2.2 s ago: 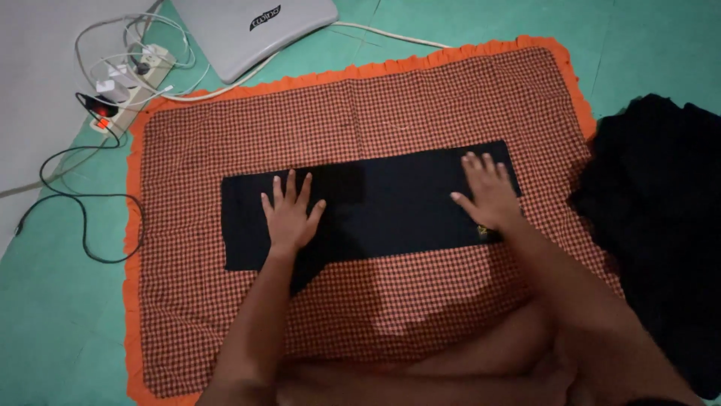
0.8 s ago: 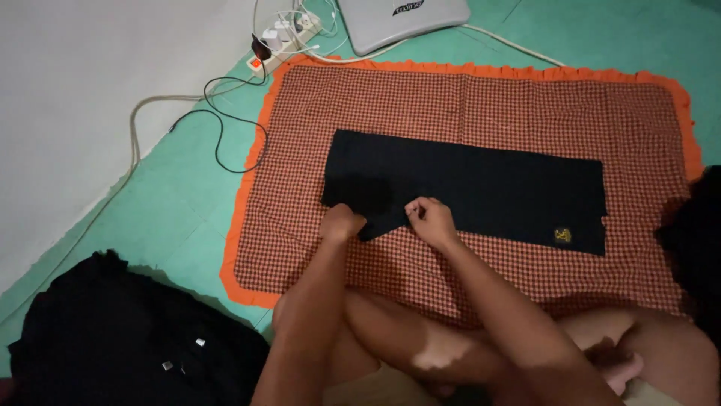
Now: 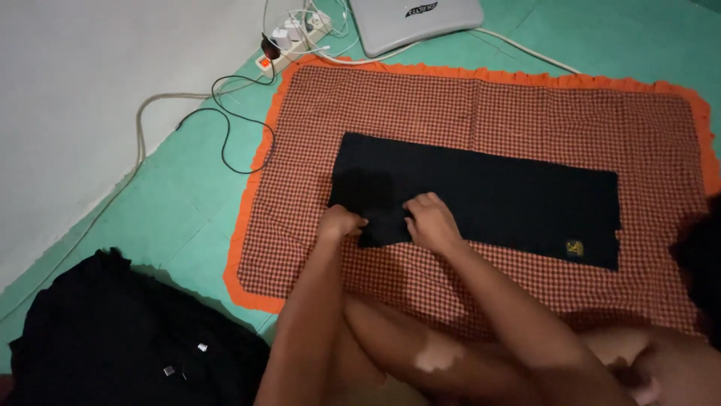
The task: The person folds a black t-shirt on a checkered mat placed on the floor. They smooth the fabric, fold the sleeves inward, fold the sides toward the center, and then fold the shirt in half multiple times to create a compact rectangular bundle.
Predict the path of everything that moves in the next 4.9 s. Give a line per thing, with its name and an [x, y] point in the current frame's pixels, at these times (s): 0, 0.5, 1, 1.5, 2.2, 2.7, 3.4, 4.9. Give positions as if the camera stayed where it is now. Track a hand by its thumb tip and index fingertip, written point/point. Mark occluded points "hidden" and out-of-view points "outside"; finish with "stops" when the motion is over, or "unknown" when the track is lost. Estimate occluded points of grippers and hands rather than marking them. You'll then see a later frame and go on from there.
left hand: [366, 222]/[355, 226] [352, 214]/[341, 213] [378, 198]/[367, 168] [374, 162]/[356, 138] [440, 192]/[445, 188] [432, 190]/[438, 184] [502, 191]/[493, 154] [399, 164]/[381, 133]
right hand: [409, 218]/[405, 208] [373, 228]/[369, 186] [372, 229]/[377, 177] [372, 229]/[378, 175] [554, 218]/[558, 205] [554, 217]/[561, 214] [525, 199]/[560, 165] [545, 199]/[580, 169]

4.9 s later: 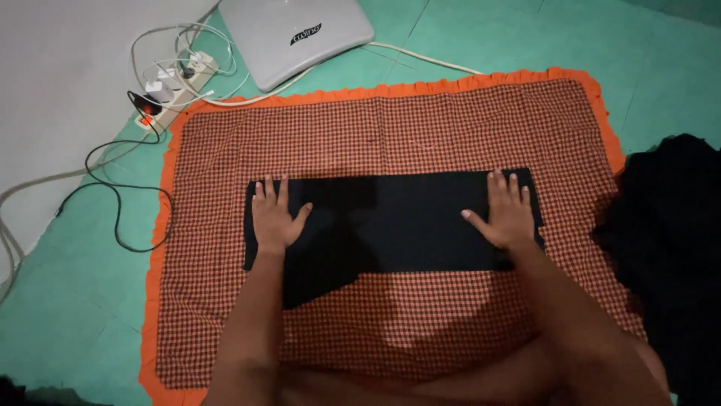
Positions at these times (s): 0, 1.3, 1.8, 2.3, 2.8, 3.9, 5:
left hand: [310, 206]/[283, 176] [363, 218]/[350, 186] [302, 217]/[279, 188] [280, 276]/[274, 285] [272, 283]/[270, 292] [313, 286]/[299, 252] [304, 300]/[300, 283]
right hand: [463, 213]/[491, 175] [439, 212]/[454, 178] [438, 212]/[454, 180] [345, 265]/[344, 245] [351, 269]/[354, 260] [312, 285]/[310, 238] [351, 294]/[350, 246]

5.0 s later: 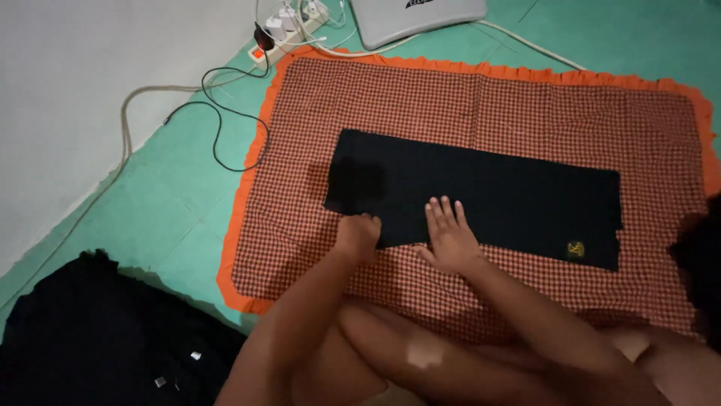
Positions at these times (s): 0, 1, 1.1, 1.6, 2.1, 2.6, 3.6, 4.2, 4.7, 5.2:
black t-shirt: [473, 197] [472, 191] [471, 190] [474, 194] [473, 194] [472, 193] [471, 193] [476, 193] [474, 194] [497, 198]
left hand: [371, 247]/[370, 232] [360, 182]/[366, 176] [359, 172]/[362, 166] [352, 155]/[351, 149] [358, 170]/[362, 149] [354, 168]/[360, 146] [390, 172]/[370, 137] [417, 180]/[417, 156] [452, 193]/[457, 191] [582, 224]/[596, 193]
right hand: [418, 252]/[427, 207] [415, 204]/[417, 190] [420, 203]/[420, 181] [410, 170]/[410, 165] [415, 179]/[417, 159] [416, 179]/[420, 156] [391, 188]/[407, 155] [513, 209]/[516, 195] [599, 228]/[600, 218] [575, 232]/[590, 198]

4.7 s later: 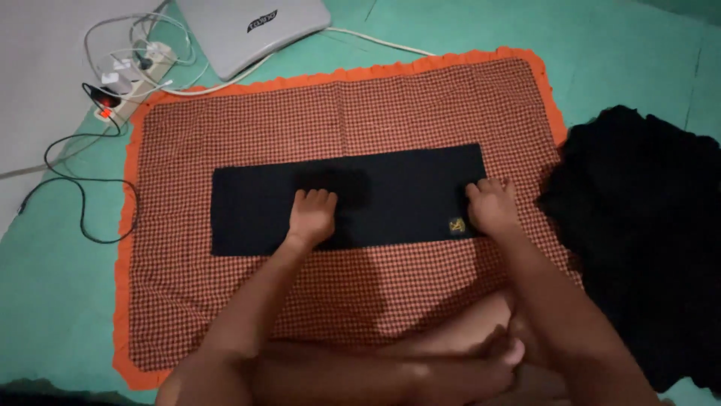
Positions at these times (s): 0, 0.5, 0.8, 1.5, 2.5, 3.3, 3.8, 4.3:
left hand: [326, 207]/[330, 204] [441, 208]/[441, 177] [445, 213]/[436, 181] [431, 194]/[427, 195] [449, 190]/[436, 157] [446, 202]/[437, 192] [448, 200]/[440, 189] [438, 189]/[438, 184]
right hand: [473, 201]/[471, 192] [442, 214]/[449, 179] [470, 177]/[479, 164] [486, 195]/[484, 186] [473, 172]/[488, 150] [470, 182]/[478, 178] [470, 193]/[465, 160] [449, 196]/[449, 152]

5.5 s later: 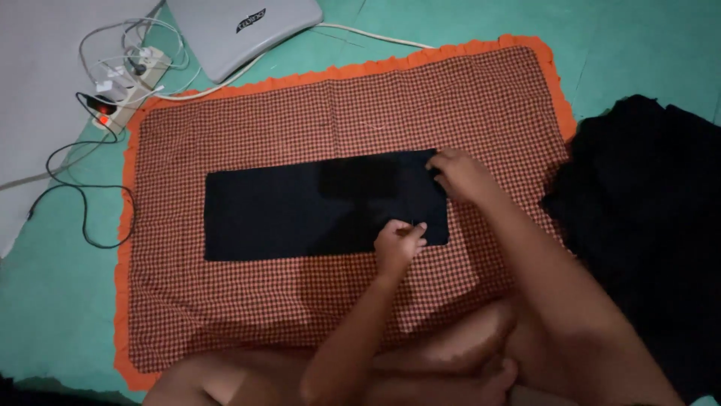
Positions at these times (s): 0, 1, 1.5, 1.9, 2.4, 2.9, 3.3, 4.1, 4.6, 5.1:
left hand: [426, 227]/[414, 228] [408, 237]/[403, 230] [410, 235]/[407, 233] [415, 238]/[411, 235] [416, 236]/[415, 235] [412, 239]/[409, 233] [413, 231]/[407, 230] [413, 230]/[406, 230] [421, 192]/[415, 158] [424, 197]/[417, 161]
right hand: [434, 177]/[428, 163] [410, 156]/[414, 145] [442, 245]/[454, 236] [453, 246]/[454, 237] [440, 218]/[445, 210] [427, 247]/[422, 199] [425, 162]/[423, 155] [410, 145]/[411, 134] [422, 207]/[421, 165] [432, 195]/[428, 159]

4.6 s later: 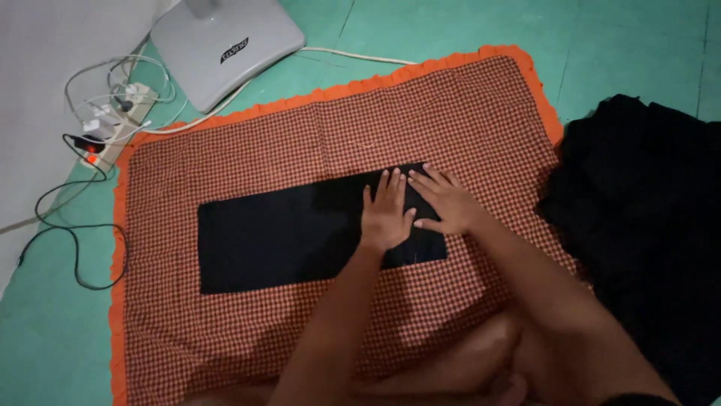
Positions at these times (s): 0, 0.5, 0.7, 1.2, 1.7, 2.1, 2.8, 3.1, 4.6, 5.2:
black t-shirt: [322, 230] [322, 230] [324, 230] [324, 232] [321, 231] [322, 230] [322, 231] [322, 228] [303, 237] [250, 246]
left hand: [412, 210]/[402, 176] [414, 215]/[404, 180] [422, 234]/[411, 197] [427, 237]/[405, 197] [417, 235]/[404, 196] [419, 236]/[403, 196] [420, 237]/[402, 197] [419, 238]/[403, 200] [390, 250]/[384, 238] [242, 273]/[251, 264]
right hand: [414, 226]/[409, 183] [422, 212]/[415, 177] [435, 248]/[429, 200] [426, 204]/[417, 178] [432, 253]/[425, 198] [437, 204]/[444, 188] [413, 201]/[407, 174] [420, 200]/[413, 168] [385, 171]/[376, 167] [226, 199]/[227, 195]

